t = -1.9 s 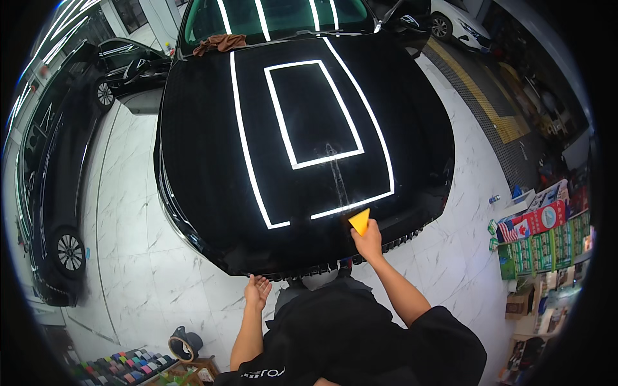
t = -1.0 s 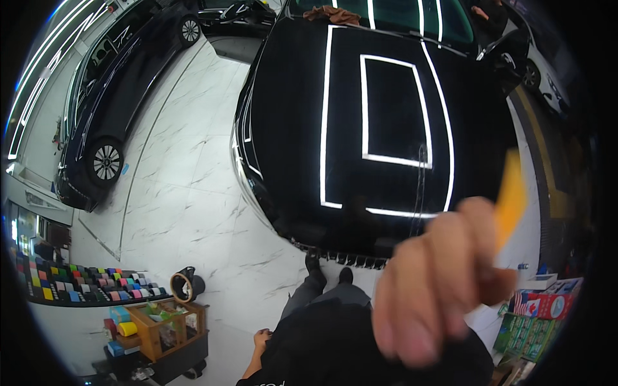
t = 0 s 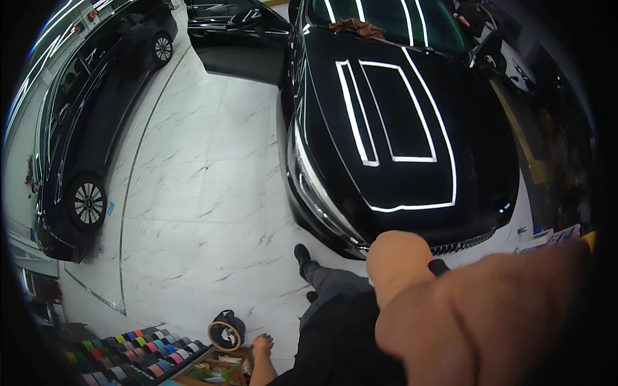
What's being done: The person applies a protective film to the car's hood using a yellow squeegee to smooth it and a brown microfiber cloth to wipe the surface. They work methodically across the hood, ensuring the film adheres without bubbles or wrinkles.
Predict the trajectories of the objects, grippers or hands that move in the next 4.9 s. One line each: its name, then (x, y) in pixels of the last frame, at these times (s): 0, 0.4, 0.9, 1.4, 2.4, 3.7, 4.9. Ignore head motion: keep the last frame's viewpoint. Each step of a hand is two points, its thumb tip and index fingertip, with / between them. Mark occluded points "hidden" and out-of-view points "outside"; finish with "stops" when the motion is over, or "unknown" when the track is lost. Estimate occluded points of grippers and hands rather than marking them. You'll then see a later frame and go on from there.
yellow plastic squeegee: hidden (286, 128) (268, 106) (284, 42) (310, 24) stops
brown microfiber cloth: (357, 28) (357, 28) (357, 28) (357, 28) (357, 28) (357, 28) (338, 11)
left hand: (264, 332)/(266, 332) (237, 309)/(237, 307) (203, 237)/(205, 239) (179, 146)/(182, 149) (238, 73)/(239, 76) (244, 73)/(255, 78) (339, 1)/(346, 5)
right hand: (535, 334)/(522, 346) (272, 134)/(282, 146) (262, 116)/(272, 118) (293, 50)/(294, 48) (316, 30)/(320, 23) (308, 93)/(317, 92) (275, 88)/(282, 97)

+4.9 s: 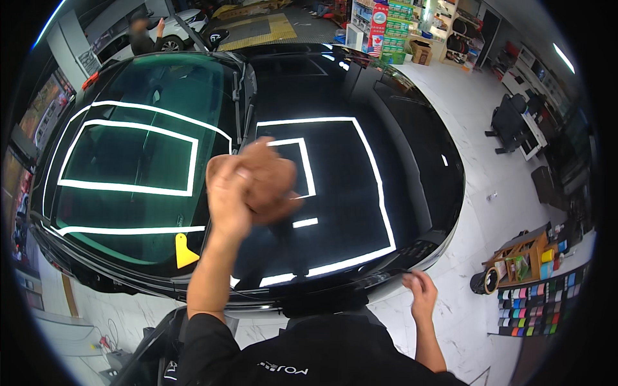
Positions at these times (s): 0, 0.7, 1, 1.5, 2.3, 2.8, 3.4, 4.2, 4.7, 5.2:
brown microfiber cloth: (263, 181) (338, 236) (289, 159) (274, 124) (286, 117) (287, 134) (291, 180) (356, 282) (286, 285) (299, 255)
left hand: (244, 171)/(256, 158) (232, 259)/(222, 260) (228, 266)/(225, 269) (228, 268)/(226, 269) (231, 274)/(226, 274) (232, 272)/(226, 271) (232, 263)/(226, 259) (331, 270)/(330, 268) (289, 258)/(272, 238) (330, 239)/(300, 227)
right hand: (413, 279)/(411, 270) (322, 268)/(330, 252) (272, 179)/(278, 161) (260, 141)/(267, 141) (269, 129)/(272, 117) (271, 139)/(274, 134) (273, 193)/(274, 189) (378, 270)/(386, 271) (384, 282)/(382, 276) (416, 385)/outside

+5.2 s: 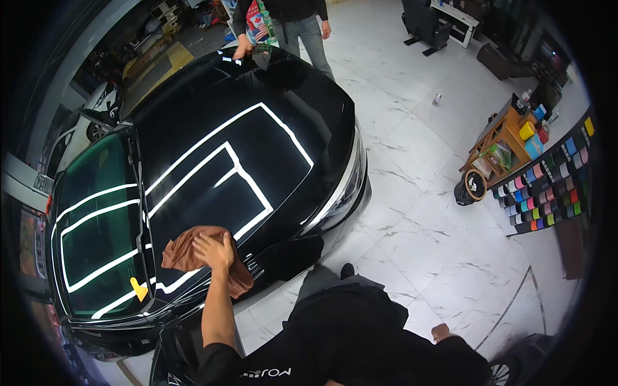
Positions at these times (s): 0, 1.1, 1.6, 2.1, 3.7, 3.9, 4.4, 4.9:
brown microfiber cloth: (205, 257) (359, 154) (287, 125) (269, 115) (287, 112) (287, 119) stops
left hand: (227, 234)/(200, 234) (333, 130)/(344, 131) (265, 123)/(259, 130) (273, 109)/(257, 107) (286, 107)/(279, 114) (285, 114)/(275, 119) stops
right hand: (433, 336)/(434, 337) (464, 245)/(465, 250) (448, 137)/(450, 141) (444, 132)/(447, 134) (288, 76)/(273, 73) (280, 84)/(262, 79) (276, 86)/(256, 80) (242, 86)/(229, 87)

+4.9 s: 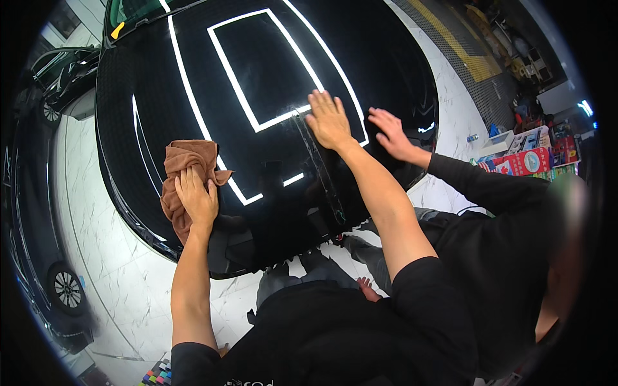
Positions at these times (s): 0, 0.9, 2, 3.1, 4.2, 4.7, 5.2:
brown microfiber cloth: (191, 183) (191, 185) (315, 106) (361, 167) (417, 136) (427, 157) (298, 168)
left hand: (209, 180)/(193, 165) (209, 181)/(192, 166) (214, 164)/(195, 151) (209, 169)/(191, 155) (198, 171)/(181, 158) (198, 171)/(182, 158) (203, 164)/(186, 152)
right hand: (308, 116)/(311, 94) (312, 135)/(326, 111) (285, 97)/(292, 83) (345, 167)/(345, 157) (419, 119)/(421, 120) (449, 134)/(445, 132) (253, 181)/(254, 153)

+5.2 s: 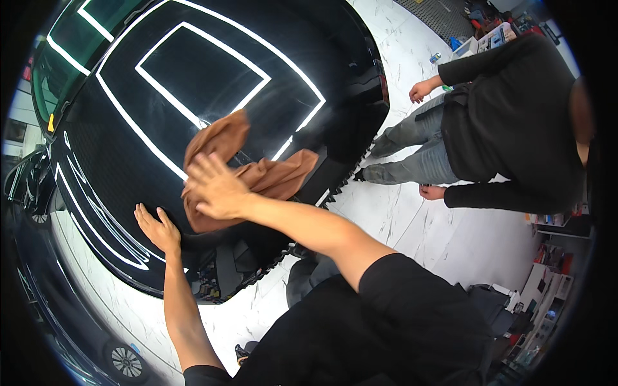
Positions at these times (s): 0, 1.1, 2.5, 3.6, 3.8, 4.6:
brown microfiber cloth: (237, 174) (375, 125) (381, 123) (303, 220) (281, 243) (325, 193)
left hand: (157, 208)/(140, 204) (312, 220)/(314, 213) (302, 276)/(301, 272) (311, 348)/(315, 342) (310, 353)/(313, 347) (311, 331)/(312, 326)
right hand: (199, 206)/(187, 180) (381, 111)/(385, 110) (377, 108)/(373, 113) (304, 201)/(297, 205) (284, 223)/(276, 227) (323, 184)/(319, 188)

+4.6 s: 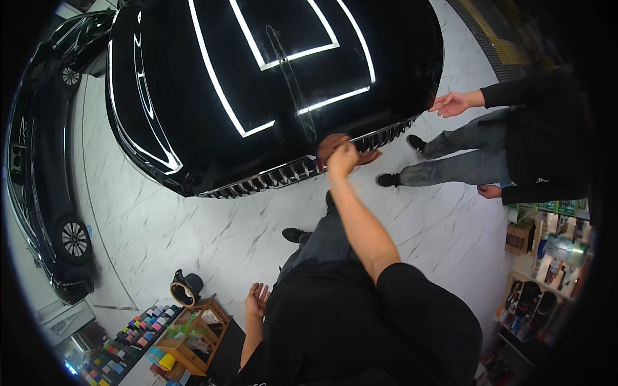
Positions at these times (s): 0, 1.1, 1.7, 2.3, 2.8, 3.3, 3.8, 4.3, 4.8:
brown microfiber cloth: (340, 152) (255, 208) (298, 234) (307, 269) (307, 268) (291, 264) (297, 257) (315, 276) (317, 276)
left hand: (253, 283)/(256, 281) (256, 272)/(259, 270) (278, 227)/(285, 221) (288, 264)/(301, 262) (290, 260)/(304, 262) (274, 255)/(288, 256) (285, 249)/(298, 252) (303, 267)/(314, 268) (305, 268)/(316, 268)
right hand: (343, 141)/(338, 144) (258, 190)/(262, 192) (319, 187)/(316, 190) (293, 154)/(289, 164) (300, 154)/(295, 161) (304, 153)/(299, 159) (305, 151)/(301, 158) (304, 148)/(300, 154) (302, 148)/(299, 152)

